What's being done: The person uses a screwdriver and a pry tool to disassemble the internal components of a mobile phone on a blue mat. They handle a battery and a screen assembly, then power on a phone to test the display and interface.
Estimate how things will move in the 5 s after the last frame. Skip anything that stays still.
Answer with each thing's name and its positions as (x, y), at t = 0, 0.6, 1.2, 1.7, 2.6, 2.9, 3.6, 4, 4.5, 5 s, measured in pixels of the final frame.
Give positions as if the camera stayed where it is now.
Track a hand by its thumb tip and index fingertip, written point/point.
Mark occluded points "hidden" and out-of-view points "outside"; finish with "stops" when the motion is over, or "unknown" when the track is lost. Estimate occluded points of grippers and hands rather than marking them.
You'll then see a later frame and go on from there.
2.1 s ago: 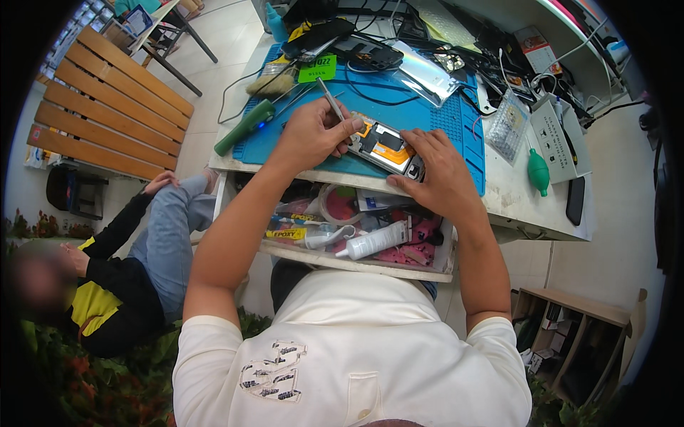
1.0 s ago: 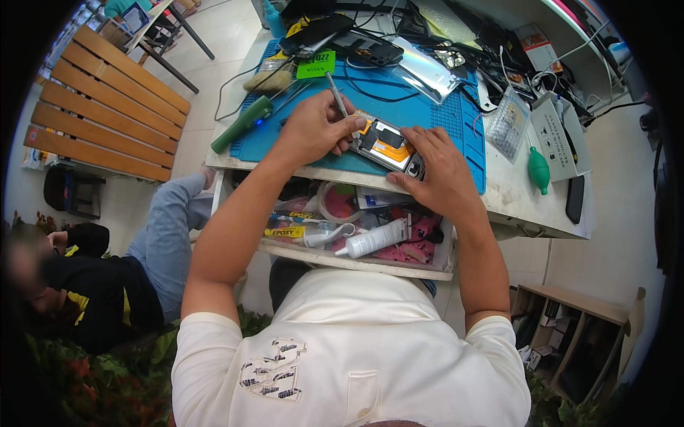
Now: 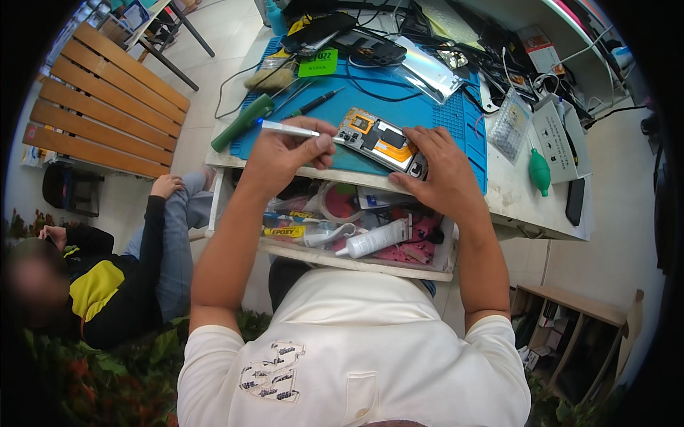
left hand: (327, 137)/(328, 131) (338, 162)/(352, 149) (341, 157)/(369, 156) (338, 158)/(363, 159) (354, 158)/(369, 156) (353, 157)/(370, 156) stops
right hand: (397, 179)/(408, 132) (416, 158)/(391, 112) (415, 160)/(388, 116) stops

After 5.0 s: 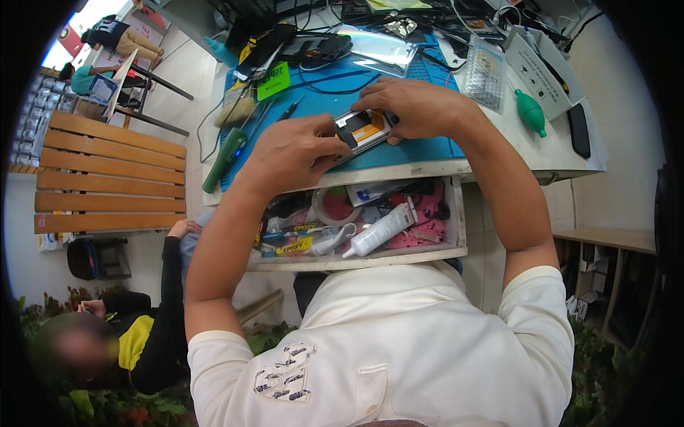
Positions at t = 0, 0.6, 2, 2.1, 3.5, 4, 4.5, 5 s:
left hand: (329, 157)/(345, 154) (330, 157)/(347, 153) (347, 143)/(355, 142) (348, 142)/(355, 142) (336, 146)/(343, 145) (336, 148)/(342, 147) (335, 149)/(341, 147) (331, 151)/(337, 150)

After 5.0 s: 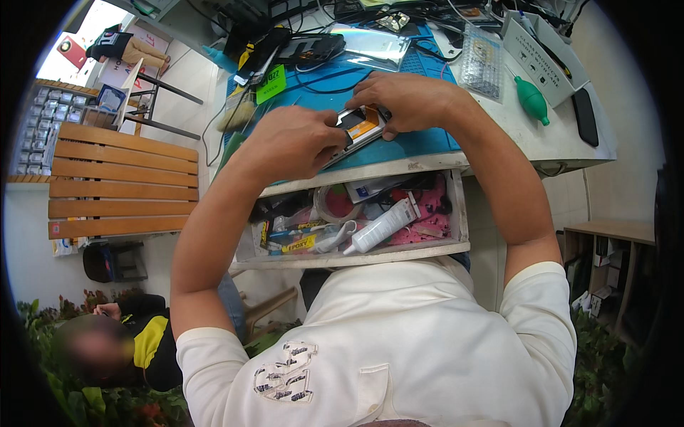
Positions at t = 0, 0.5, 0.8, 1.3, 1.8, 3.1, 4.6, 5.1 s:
left hand: (328, 150)/(334, 149) (325, 153)/(331, 150) (321, 155)/(327, 151) (319, 155)/(325, 153) (317, 157)/(321, 155) (310, 159)/(315, 158) (317, 157)/(322, 155) (309, 160)/(315, 158)

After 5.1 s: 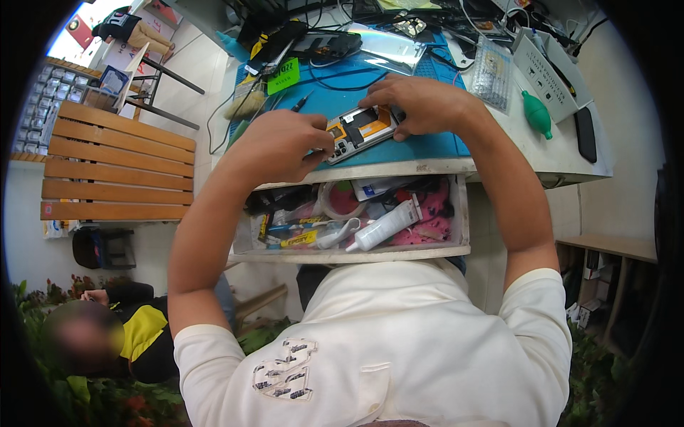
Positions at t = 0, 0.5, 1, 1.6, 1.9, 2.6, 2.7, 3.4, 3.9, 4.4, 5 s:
opened smartphone with orange flex cable: (359, 131) (372, 147) (369, 151) (373, 152) (373, 152) (369, 156) stops
thin metal pry tool: (313, 154) (322, 172) (327, 184) (335, 181) (339, 180) (329, 182) (329, 181) (335, 181) (338, 181) (356, 191) (352, 188)
left hand: (318, 155)/(324, 153) (322, 175)/(322, 171) (330, 189)/(329, 184) (347, 229)/(351, 219) (341, 189)/(340, 181) (344, 177)/(341, 174) (344, 175)/(340, 173) (351, 178)/(346, 174) (353, 179)/(348, 175) (369, 188)/(365, 184) (367, 186)/(364, 182)
right hand: (401, 136)/(363, 105) (405, 171)/(396, 127) (393, 176)/(394, 131) (398, 243)/(408, 241) (408, 191)/(428, 149) (402, 191)/(419, 147) stops

